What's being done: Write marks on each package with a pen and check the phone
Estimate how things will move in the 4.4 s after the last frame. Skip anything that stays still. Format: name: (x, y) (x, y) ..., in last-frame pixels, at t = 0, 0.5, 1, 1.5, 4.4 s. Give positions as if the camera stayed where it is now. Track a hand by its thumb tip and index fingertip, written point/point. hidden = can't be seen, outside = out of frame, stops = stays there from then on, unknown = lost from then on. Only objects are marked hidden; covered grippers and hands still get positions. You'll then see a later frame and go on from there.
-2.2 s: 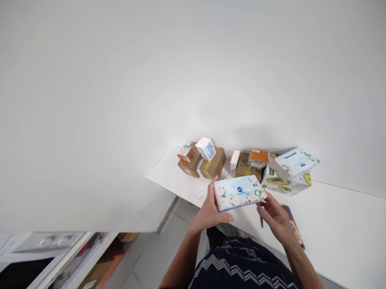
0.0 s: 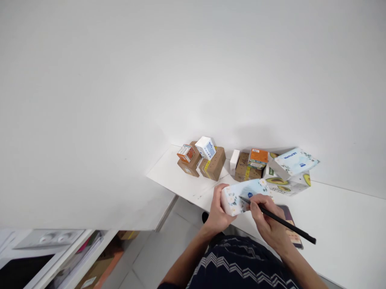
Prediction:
white and blue floral tissue pack: (244, 196) (243, 194) (236, 188) (233, 187) hidden
black pen: (277, 219) (285, 213) (265, 197) stops
smartphone with picture case: (291, 226) (291, 226) (291, 226) (291, 226) (247, 209)
left hand: (240, 214)/(228, 187) (238, 211)/(226, 186) (232, 204)/(219, 183) (229, 202)/(216, 182) unknown
right hand: (252, 203)/(251, 208) (263, 197)/(260, 199) (257, 196)/(259, 202) (265, 207)/(269, 203) (248, 198)/(230, 197)

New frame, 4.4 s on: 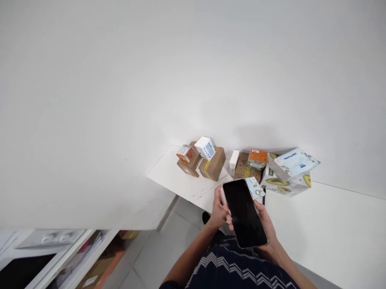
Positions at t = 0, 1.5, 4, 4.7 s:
smartphone with picture case: (244, 213) (288, 230) (275, 222) (273, 220)
small white box with blue print: (204, 149) (204, 149) hidden (195, 181)
right hand: (247, 200)/(229, 199) (284, 219)/(288, 218) (276, 224)/(280, 220) (267, 222)/(279, 218)

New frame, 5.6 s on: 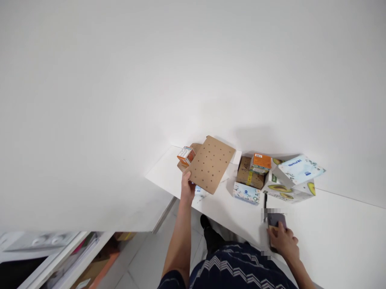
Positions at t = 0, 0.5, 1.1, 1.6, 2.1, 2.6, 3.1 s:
smartphone with picture case: (277, 229) (290, 235) stops
dotted cardboard box with yellow tape: (210, 165) (240, 193) (233, 193) (233, 193) (234, 198) (239, 202) (236, 204)
left hand: (189, 171)/(191, 166) (207, 183)/(212, 181) (199, 180)/(208, 176) (206, 184)/(208, 178) (207, 187)/(210, 176) (209, 188)/(206, 175) (206, 185)/(207, 178)
right hand: (271, 227)/(280, 223) (264, 205)/(270, 187) (261, 208)/(261, 197) (257, 209)/(257, 197) (259, 209)/(252, 202) (264, 214)/(263, 220) unknown

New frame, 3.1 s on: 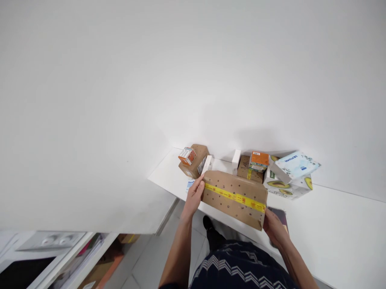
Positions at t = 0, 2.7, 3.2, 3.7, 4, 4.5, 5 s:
smartphone with picture case: (280, 220) (280, 220) (280, 220) (276, 223) (279, 225) (284, 227) (289, 228)
dotted cardboard box with yellow tape: (234, 199) (243, 203) (235, 190) (234, 183) (231, 181) (227, 179) (225, 179)
left hand: (205, 182)/(206, 176) (216, 199)/(215, 181) (215, 193)/(207, 175) (214, 189)/(205, 171) (212, 188)/(202, 172) (211, 186)/(199, 173) (209, 187)/(198, 174)

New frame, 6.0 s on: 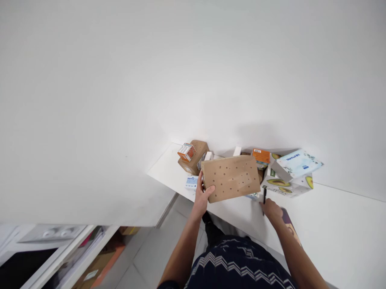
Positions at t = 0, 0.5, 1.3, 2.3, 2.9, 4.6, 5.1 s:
black pen: (264, 201) (282, 212) (265, 208) (283, 216) (259, 206) stops
smartphone with picture case: (290, 226) (290, 226) (290, 226) (290, 226) (290, 226) (243, 217) (244, 212)
dotted cardboard box with yellow tape: (230, 178) (231, 178) (249, 187) (235, 177) (238, 179) hidden (255, 186)
left hand: (213, 186)/(202, 171) (214, 187)/(202, 172) (226, 193)/(216, 178) (216, 185)/(206, 174) (217, 187)/(208, 174) unknown
right hand: (261, 201)/(265, 203) (272, 208)/(276, 211) (248, 193)/(246, 197) (269, 205)/(266, 206) (268, 211)/(271, 202) (247, 201)/(228, 199) (248, 198)/(231, 195)

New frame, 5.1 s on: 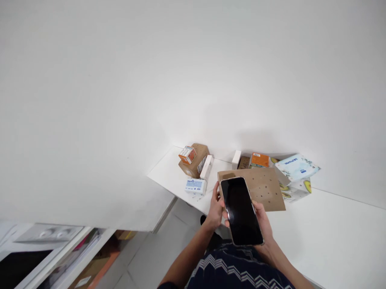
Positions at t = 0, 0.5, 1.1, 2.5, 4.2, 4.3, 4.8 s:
white and blue floral tissue pack: (246, 193) (246, 193) (246, 193) (246, 193) (238, 198) (240, 197) (237, 198)
smartphone with picture case: (241, 211) (247, 210) (299, 238) (294, 236) stops
dotted cardboard box with yellow tape: (253, 189) (250, 184) (208, 172) (222, 168) (222, 164) stops
left hand: (226, 194)/(219, 181) (225, 192)/(216, 180) (198, 181)/(185, 177) (223, 189)/(214, 178) (217, 186)/(230, 184) (218, 187)/(224, 179) (227, 207)/(218, 177)
right hand: (246, 200)/(229, 196) (252, 199)/(235, 196) (294, 226)/(295, 223) (286, 232)/(294, 230) (252, 194)/(248, 185) (255, 193)/(252, 184) (261, 196)/(252, 185)

